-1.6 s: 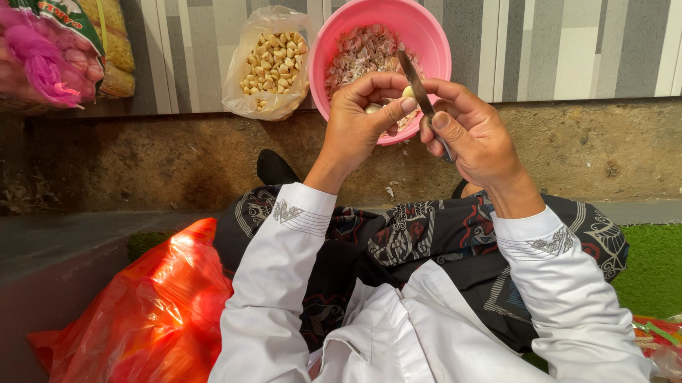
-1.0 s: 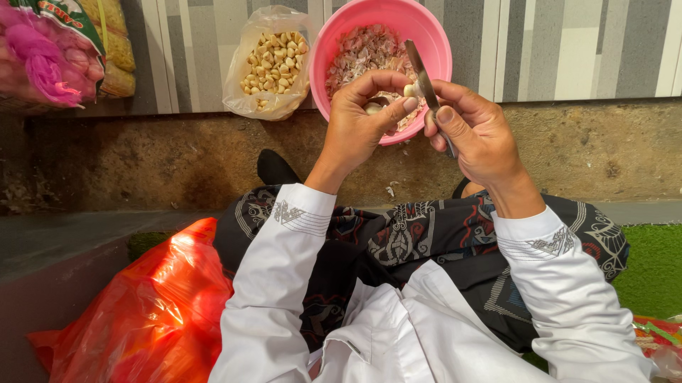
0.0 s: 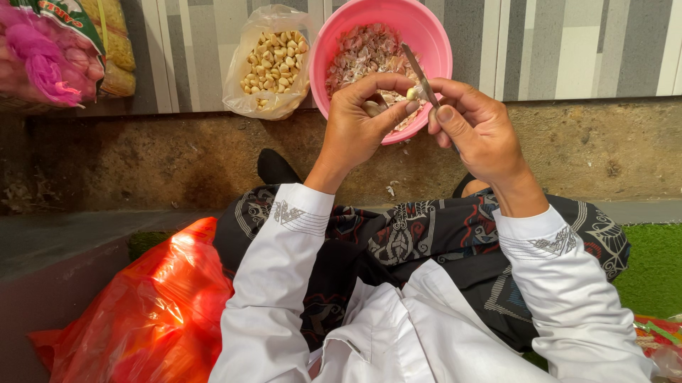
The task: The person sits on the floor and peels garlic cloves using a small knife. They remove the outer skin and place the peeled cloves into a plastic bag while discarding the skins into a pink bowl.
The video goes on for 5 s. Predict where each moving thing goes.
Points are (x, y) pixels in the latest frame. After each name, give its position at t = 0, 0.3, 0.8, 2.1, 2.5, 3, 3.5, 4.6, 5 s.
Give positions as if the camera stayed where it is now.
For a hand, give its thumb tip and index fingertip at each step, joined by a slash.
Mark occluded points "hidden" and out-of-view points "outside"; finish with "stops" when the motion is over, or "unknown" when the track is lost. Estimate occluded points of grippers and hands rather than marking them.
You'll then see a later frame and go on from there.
small knife: (429, 94) (421, 99) (423, 100) (431, 90) (421, 96) (423, 94) (431, 87) (412, 99) (417, 98)
single garlic clove: (412, 94) (413, 95) (412, 94) (409, 87) (406, 88) (406, 88) (400, 85) hidden hidden
handful of garlic cloves: (373, 107) (374, 107) (375, 107) (373, 108) (372, 107) (371, 107) (368, 106) (383, 82) (402, 93)
left hand: (414, 105)/(413, 85) (414, 106)/(412, 88) (414, 105)/(412, 89) (408, 97)/(412, 77) (407, 99)/(406, 76) (406, 100)/(405, 77) (398, 92)/(401, 72) (389, 95)/(388, 59) (411, 104)/(405, 77)
right hand: (440, 112)/(425, 84) (435, 118)/(420, 90) (435, 119)/(420, 91) (446, 109)/(430, 82) (437, 115)/(422, 82) (436, 115)/(421, 85) (444, 109)/(431, 81) (429, 123)/(420, 89) (429, 117)/(423, 81)

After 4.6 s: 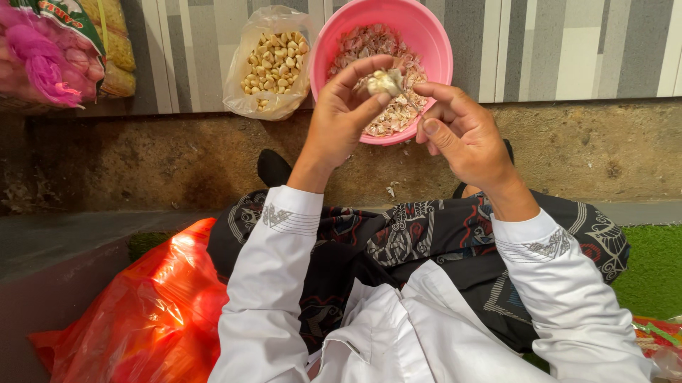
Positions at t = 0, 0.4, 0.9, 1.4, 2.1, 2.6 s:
small knife: (410, 101) (415, 100) (431, 97) (418, 101) stops
handful of garlic cloves: (382, 84) (400, 95) (390, 104) (379, 100) (383, 105) (386, 107)
left hand: (388, 97)/(387, 62) (410, 106)/(403, 79) (417, 100)/(421, 73) (403, 85)/(403, 84) (410, 94)/(404, 96) (413, 97)/(407, 100)
right hand: (427, 125)/(418, 91) (427, 119)/(421, 83) (449, 106)/(421, 91) (419, 121)/(424, 80) stops

